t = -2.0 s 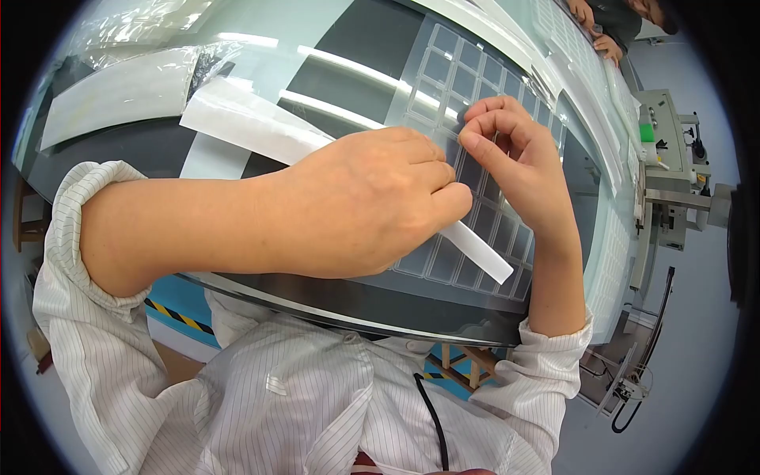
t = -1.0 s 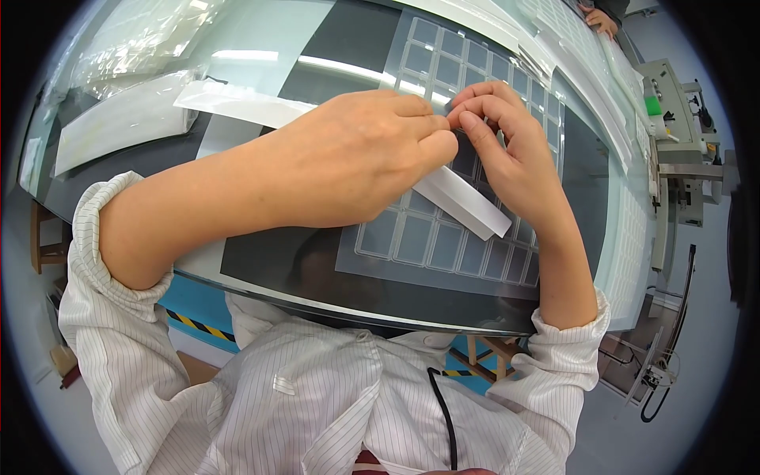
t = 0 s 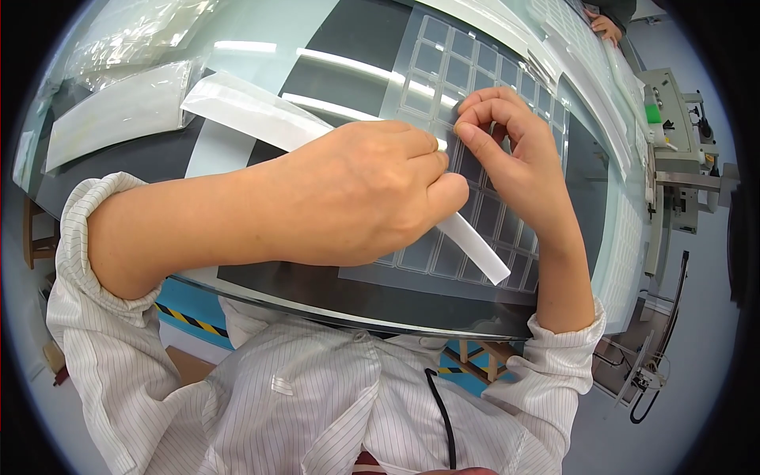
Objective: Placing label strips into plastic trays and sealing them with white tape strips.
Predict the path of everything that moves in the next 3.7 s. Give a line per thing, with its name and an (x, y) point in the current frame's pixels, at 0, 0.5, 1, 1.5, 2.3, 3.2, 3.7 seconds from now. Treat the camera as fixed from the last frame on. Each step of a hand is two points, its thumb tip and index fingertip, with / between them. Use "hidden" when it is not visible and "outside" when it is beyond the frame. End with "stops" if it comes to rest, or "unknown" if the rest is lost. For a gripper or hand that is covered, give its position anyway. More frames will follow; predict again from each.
long white label backing strip: (285, 126) (287, 120) (292, 121) (289, 121) (441, 158) (289, 131) (287, 136)
left hand: (410, 207)/(415, 189) (418, 198)/(418, 188) (421, 197)/(430, 181) (412, 200)/(422, 183) (431, 143)/(412, 131) (398, 221)/(411, 208) (391, 227)/(408, 213)
right hand: (461, 131)/(464, 131) (465, 124)/(471, 123) (469, 124)/(471, 123) (458, 120)/(464, 122) (479, 168)/(479, 156) (466, 167)/(469, 168) (465, 169)/(468, 167)

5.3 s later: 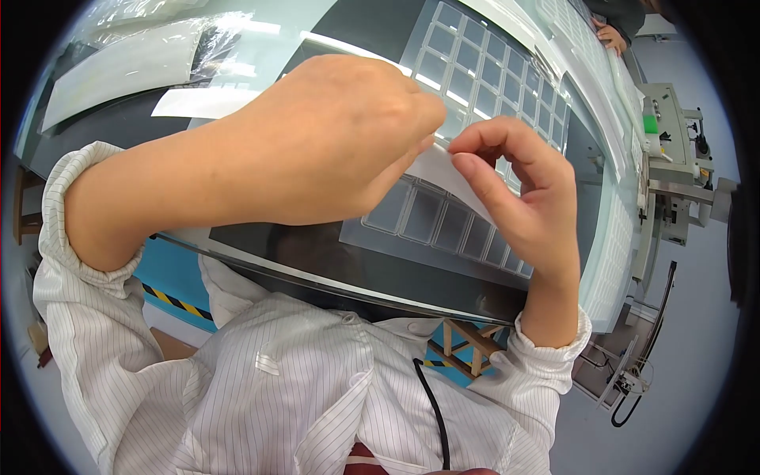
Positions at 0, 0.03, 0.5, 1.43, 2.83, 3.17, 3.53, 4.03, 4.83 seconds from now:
long white label backing strip: (433, 166) (434, 165) (233, 116) (220, 120) (227, 64) (243, 92) (236, 80) (422, 138) (231, 110)
left hand: (405, 141)/(402, 134) (407, 140)/(403, 133) (401, 166)/(407, 153) (364, 170)/(379, 153) (371, 128)/(378, 106) (372, 168)/(380, 150) (385, 146)/(389, 130) (401, 111)/(388, 104) (348, 190)/(361, 184)
right hand: (464, 159)/(462, 149) (463, 160)/(463, 149) (475, 110)/(474, 109) (434, 87)/(438, 89) (433, 96)/(432, 90) (437, 92)/(438, 89) (437, 78)/(453, 72) (442, 125)/(445, 112) (429, 130)/(435, 133)

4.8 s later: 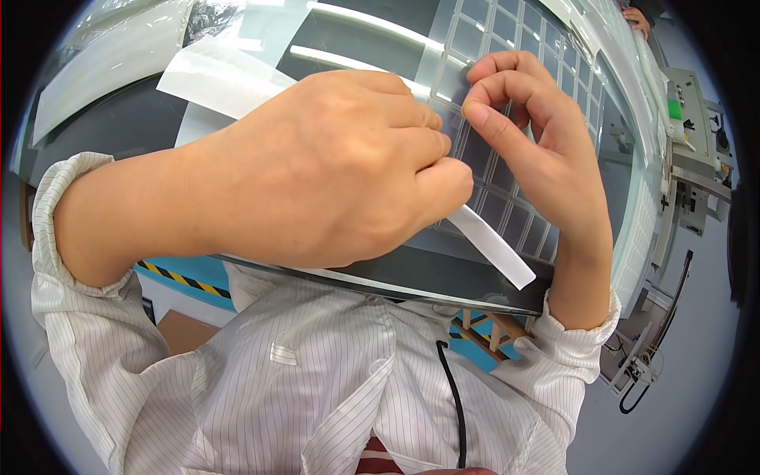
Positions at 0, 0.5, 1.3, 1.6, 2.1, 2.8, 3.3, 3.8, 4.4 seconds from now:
long white label backing strip: (243, 90) (242, 83) (250, 108) (251, 109) (264, 98) (244, 86) (489, 162) (282, 114) (290, 132)
left hand: (384, 176)/(400, 170) (393, 169)/(410, 154) (399, 201)/(396, 185) (404, 204)/(396, 188) (412, 204)/(412, 182) (437, 175)/(435, 144) (494, 144)/(463, 140) (440, 220)/(453, 215) (430, 228)/(453, 218)
right hand: (471, 110)/(476, 113) (477, 109)/(477, 108) (474, 117)/(477, 112) (471, 117)/(481, 111) (488, 112)/(486, 109) (497, 112)/(502, 87) (522, 170)/(526, 161) (525, 177)/(528, 175) (509, 178)/(515, 171)

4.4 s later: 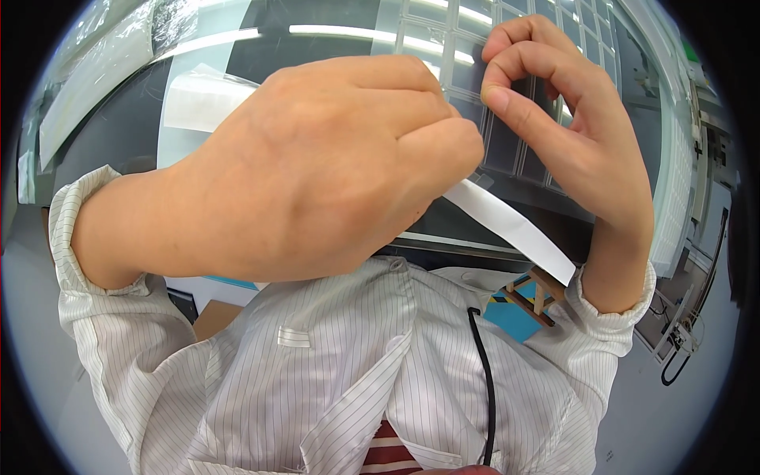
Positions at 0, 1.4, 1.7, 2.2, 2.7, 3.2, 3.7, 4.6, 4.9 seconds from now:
long white label backing strip: (214, 107) (246, 117) (245, 114) (247, 105) (236, 107) (231, 99) (224, 100) (213, 102) (227, 86)
left hand: (399, 174)/(419, 157) (427, 202)/(419, 183) (432, 200)/(419, 183) (436, 196)/(435, 174) (426, 195)/(427, 171) (424, 188)/(422, 166) (418, 188)/(417, 164) (404, 185)/(400, 163) (419, 175)/(422, 157)
right hand: (492, 102)/(501, 94) (502, 111)/(512, 102) (511, 113)/(517, 104) (511, 101)/(514, 97) (503, 104)/(508, 93) (495, 84)/(502, 80) (496, 80)/(502, 78) (484, 74)/(486, 78) (478, 74)/(491, 60)

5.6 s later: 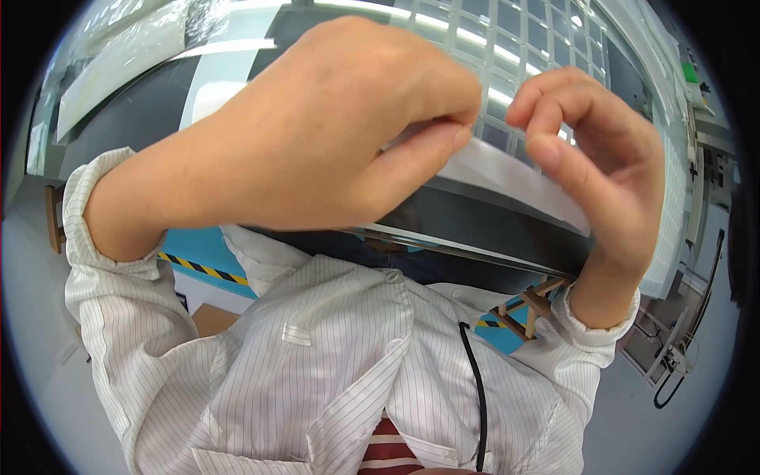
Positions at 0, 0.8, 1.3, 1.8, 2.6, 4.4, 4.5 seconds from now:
long white label backing strip: (481, 164) (216, 96) (242, 96) (289, 124) (478, 153) (311, 105) (313, 106)
left hand: (433, 132)/(433, 128) (380, 171)/(383, 159) (405, 169)/(423, 149) (436, 207)/(432, 195) (445, 137)/(443, 117) (443, 187)/(460, 180) (445, 188)/(462, 180)
right hand: (530, 138)/(533, 127) (465, 99)/(478, 97) (497, 110)/(495, 108) (508, 148)/(516, 138) (520, 170)/(523, 146) (527, 143)/(529, 142) (527, 144)/(529, 142)

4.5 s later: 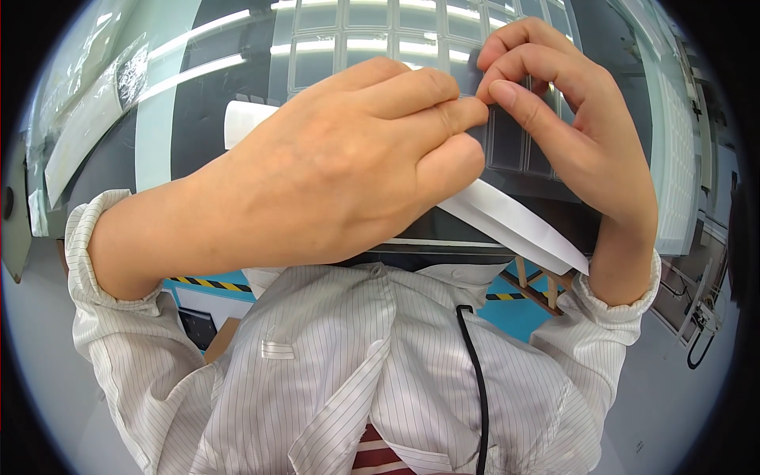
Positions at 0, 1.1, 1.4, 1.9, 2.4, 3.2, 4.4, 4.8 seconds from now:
long white label backing strip: (249, 121) (459, 156) (455, 135) (256, 105) (266, 111) (301, 98) (273, 107) (492, 146)
left hand: (410, 169)/(423, 156) (396, 141)/(409, 127) (397, 116)/(409, 108) (432, 162)/(444, 154) (427, 188)/(435, 173) (448, 185)/(471, 169) (426, 187)/(424, 165) (426, 123)/(440, 114)
right hand: (497, 100)/(500, 98) (500, 95)/(502, 82) (503, 145)/(507, 131) (546, 64)/(550, 67) (508, 116)/(521, 112) (526, 112)/(528, 108) (488, 99)/(499, 85) (528, 149)/(529, 140)

